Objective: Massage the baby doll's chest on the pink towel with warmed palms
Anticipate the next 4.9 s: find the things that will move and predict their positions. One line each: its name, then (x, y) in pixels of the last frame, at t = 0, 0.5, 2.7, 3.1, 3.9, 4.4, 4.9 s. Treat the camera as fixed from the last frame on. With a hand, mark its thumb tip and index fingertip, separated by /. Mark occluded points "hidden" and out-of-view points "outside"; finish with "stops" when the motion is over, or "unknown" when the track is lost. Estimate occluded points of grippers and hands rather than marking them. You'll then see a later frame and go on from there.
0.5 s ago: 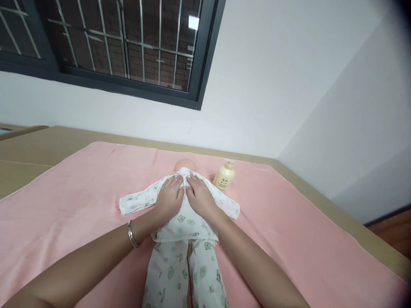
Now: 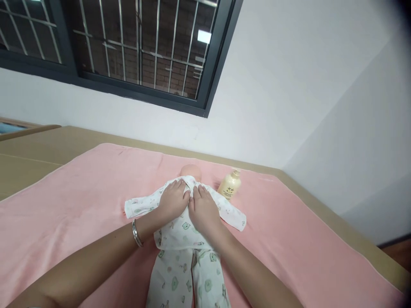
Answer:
left hand: (187, 190)/(187, 182) (204, 204)/(198, 188) (191, 195)/(195, 186) (190, 195)/(192, 186) (189, 195)/(191, 185) (187, 191)/(190, 183) (184, 191)/(185, 180)
right hand: (193, 195)/(195, 185) (189, 198)/(192, 185) (197, 188)/(196, 181) (174, 204)/(190, 185) (189, 193)/(191, 183) stops

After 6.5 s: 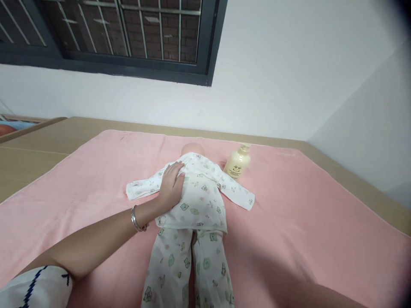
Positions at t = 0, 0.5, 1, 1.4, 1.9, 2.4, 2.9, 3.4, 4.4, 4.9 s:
left hand: (183, 172)/(186, 165) (183, 172)/(186, 165) (208, 164)/(213, 157) (222, 131)/(231, 138) (209, 146)/(223, 152) (174, 139)/(196, 141) (169, 137)/(190, 137) (178, 143)/(208, 147) unknown

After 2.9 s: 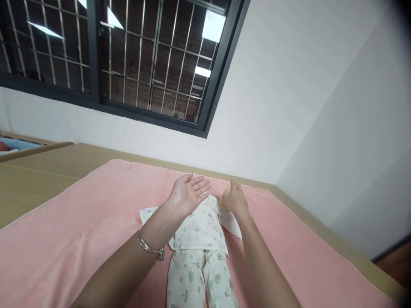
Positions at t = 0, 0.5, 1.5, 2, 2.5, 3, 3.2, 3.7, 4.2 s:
left hand: (193, 175)/(203, 176) (199, 179)/(216, 184) unknown
right hand: (228, 195)/(232, 180) (206, 188)/(208, 174) (219, 269)/(247, 209) (176, 306)/(179, 258) (176, 301)/(212, 234) (196, 208)/(190, 195) (194, 208)/(188, 202) (192, 207)/(189, 195) (194, 205)/(195, 196)

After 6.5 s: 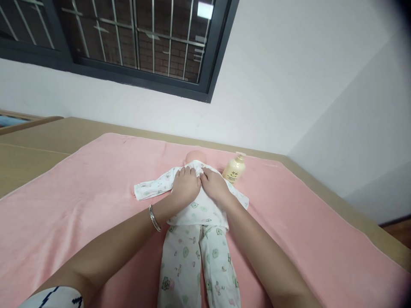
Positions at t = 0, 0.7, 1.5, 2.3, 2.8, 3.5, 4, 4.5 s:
right hand: (203, 173)/(200, 174) (200, 172)/(198, 166) (203, 170)/(198, 172) (203, 172)/(198, 172) (200, 172)/(198, 165) (201, 172)/(199, 168) (201, 172)/(198, 167) (199, 174)/(199, 163)

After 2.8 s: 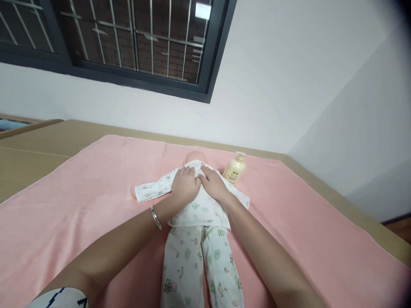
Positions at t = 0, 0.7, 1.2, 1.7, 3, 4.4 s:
left hand: (197, 176)/(195, 169) (198, 175)/(196, 174) (196, 174)/(195, 168) (193, 173)/(194, 167) (223, 144)/(234, 152) unknown
right hand: (200, 173)/(198, 166) (202, 173)/(200, 169) (202, 173)/(199, 168) (199, 175)/(199, 164) (240, 165)/(238, 153) (205, 217)/(214, 166)

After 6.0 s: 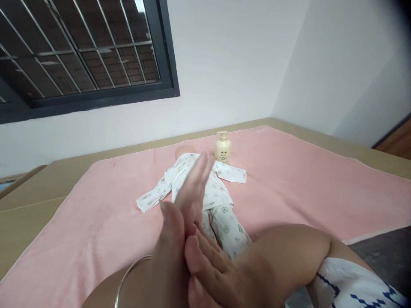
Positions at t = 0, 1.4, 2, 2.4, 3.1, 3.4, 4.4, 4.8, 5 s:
baby doll in white patterned pajamas: (207, 187) (195, 193) stops
right hand: outside/(192, 286) (189, 174)/(187, 165) (192, 169)/(194, 172) (192, 166)/(192, 165) (193, 164)/(192, 166) (193, 166)/(190, 169) (193, 166)/(191, 170) (194, 165)/(192, 168) (193, 167)/(191, 171)

